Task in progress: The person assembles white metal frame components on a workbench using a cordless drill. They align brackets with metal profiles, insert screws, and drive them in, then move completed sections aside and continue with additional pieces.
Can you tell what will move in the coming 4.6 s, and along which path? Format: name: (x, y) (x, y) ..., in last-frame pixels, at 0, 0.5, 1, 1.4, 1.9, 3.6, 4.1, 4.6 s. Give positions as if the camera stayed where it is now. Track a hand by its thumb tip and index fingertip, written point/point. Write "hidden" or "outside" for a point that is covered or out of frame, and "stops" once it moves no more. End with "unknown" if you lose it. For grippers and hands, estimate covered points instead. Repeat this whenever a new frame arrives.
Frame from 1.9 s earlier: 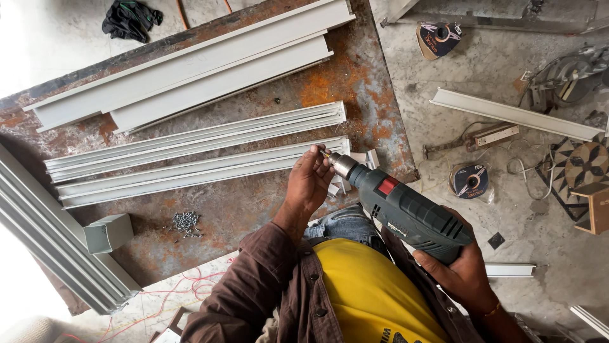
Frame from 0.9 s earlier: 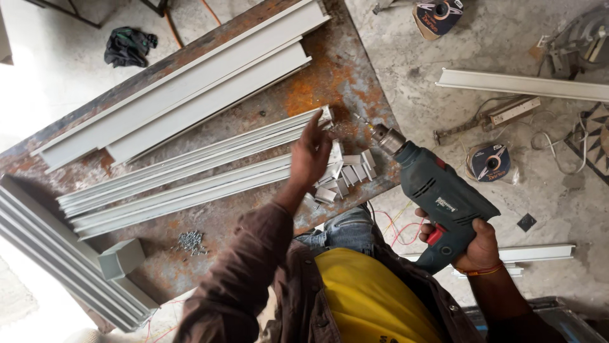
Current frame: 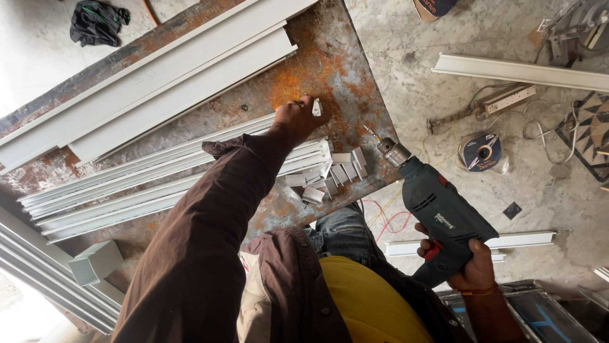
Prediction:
dark green power drill: (442, 213) (443, 211) (389, 190) (358, 173) (352, 165) (336, 165) (345, 168) (353, 170)
white ribbed metal profile: (173, 160) (177, 158) (176, 163) (174, 167) (176, 163) (174, 156) (179, 171) (169, 197)
left hand: (310, 118)/(330, 114) (305, 124)/(328, 101) (310, 137)/(328, 114) (313, 139)/(326, 118) (314, 132)/(328, 120) (321, 133)/(332, 125) (302, 140)/(318, 120) (305, 150)/(290, 120)
right hand: (476, 239)/(434, 215) (474, 237)/(435, 218) (397, 231)/(405, 186) (365, 211)/(383, 166) (358, 201)/(377, 157) (365, 215)/(344, 149) unknown

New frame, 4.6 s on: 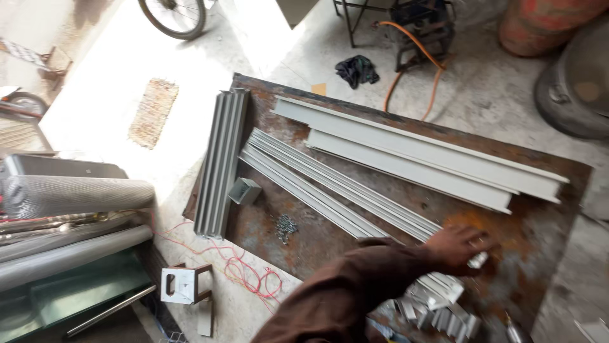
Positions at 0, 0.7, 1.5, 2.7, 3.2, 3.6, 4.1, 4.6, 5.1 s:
dark green power drill: (516, 334) outside outside (551, 336) outside stops
white ribbed metal profile: (338, 215) (338, 215) (338, 215) (338, 215) (338, 215) (359, 215) (367, 224) (508, 239) (433, 264)
white ribbed metal profile: (352, 196) (369, 192) stops
left hand: (487, 275)/(502, 244) (400, 250)/(397, 211) (405, 296)/(401, 269) (391, 301)/(429, 265) (392, 218)/(419, 183) (381, 279)/(379, 276) (352, 230)/(355, 232) (444, 309)/(436, 243) (396, 244)/(402, 231)
right hand: (488, 325)/(498, 314) outside outside outside outside (454, 302)/(483, 267) (451, 297)/(465, 257) (380, 313)/(398, 265) outside/(570, 339)

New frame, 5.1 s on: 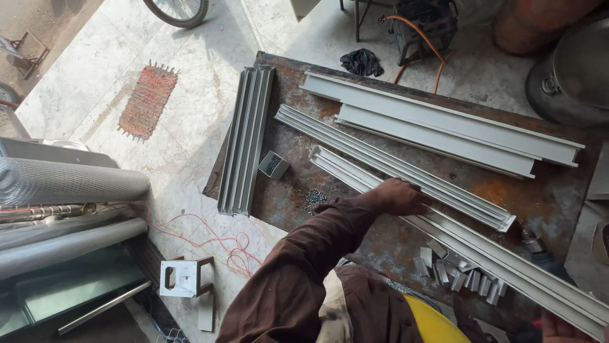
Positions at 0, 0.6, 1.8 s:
white ribbed metal profile: (457, 238) (382, 189) (371, 181)
left hand: (429, 214)/(433, 204) (411, 213)/(426, 197) (399, 199)/(408, 191)
right hand: (599, 322)/(582, 304) (471, 265)/(461, 262) (477, 258)/(477, 262)

